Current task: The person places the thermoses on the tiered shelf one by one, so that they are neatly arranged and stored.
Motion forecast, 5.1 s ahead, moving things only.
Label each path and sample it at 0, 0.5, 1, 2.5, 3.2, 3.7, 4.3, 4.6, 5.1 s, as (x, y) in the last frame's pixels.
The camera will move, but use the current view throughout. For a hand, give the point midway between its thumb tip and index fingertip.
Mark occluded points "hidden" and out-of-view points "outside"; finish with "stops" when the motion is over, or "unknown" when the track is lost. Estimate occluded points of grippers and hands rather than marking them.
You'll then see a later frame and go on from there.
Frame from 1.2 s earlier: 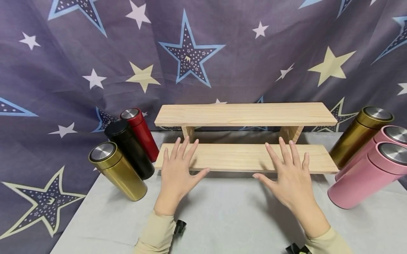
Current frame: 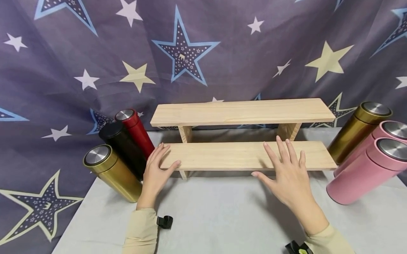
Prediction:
right hand: (254, 158) (255, 156) (257, 156) (376, 180) (373, 175) (358, 177) (357, 173) stops

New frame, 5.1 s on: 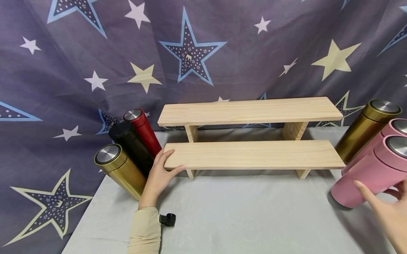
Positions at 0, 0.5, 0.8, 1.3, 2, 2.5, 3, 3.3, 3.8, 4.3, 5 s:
pink thermos: (373, 171) (371, 167) (368, 159) (357, 146) (350, 123) (345, 103) (336, 89) (332, 81) (326, 73) (319, 68) (309, 69)
right hand: (365, 173) (362, 168) (357, 161) (344, 151) (336, 127) (333, 106) (323, 92) (320, 84) (315, 74) (310, 69) (300, 70)

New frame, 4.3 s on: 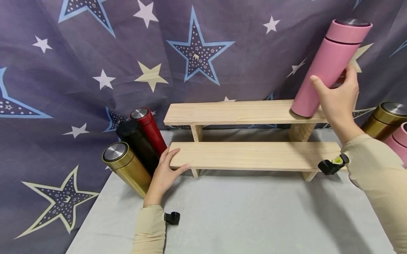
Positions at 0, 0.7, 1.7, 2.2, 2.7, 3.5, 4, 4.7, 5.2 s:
pink thermos: (329, 68) (318, 70) stops
pink thermos: (394, 146) (394, 146) (394, 146) (394, 146) (394, 146) (394, 146) (394, 146) (394, 146) (392, 160)
right hand: (320, 69) (309, 71) (317, 94) (327, 121) (347, 147) unknown

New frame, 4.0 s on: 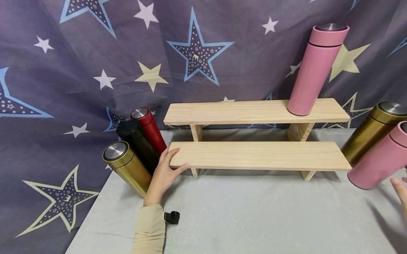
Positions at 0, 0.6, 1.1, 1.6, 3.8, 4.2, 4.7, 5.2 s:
pink thermos: (383, 157) (383, 157) (383, 157) (384, 157) (379, 132) (361, 117) (334, 104) (303, 89)

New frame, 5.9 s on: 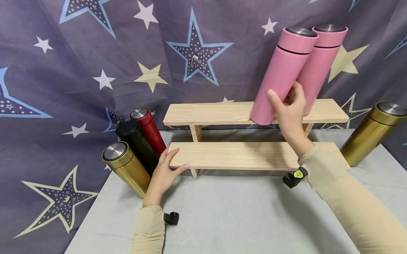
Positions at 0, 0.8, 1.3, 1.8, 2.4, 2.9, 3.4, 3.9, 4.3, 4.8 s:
pink thermos: (282, 75) (272, 71) (265, 73) stops
right hand: (271, 85) (264, 77) (259, 81) (258, 81) (266, 90) (283, 114) (314, 134) (342, 143) (354, 147) (366, 149)

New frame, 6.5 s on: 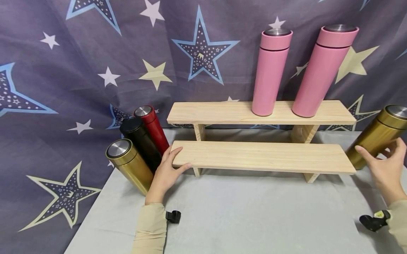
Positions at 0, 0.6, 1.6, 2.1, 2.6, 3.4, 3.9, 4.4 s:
gold thermos: (380, 137) (381, 137) (384, 139) (386, 141) (374, 132) (322, 125) (290, 123) (264, 119)

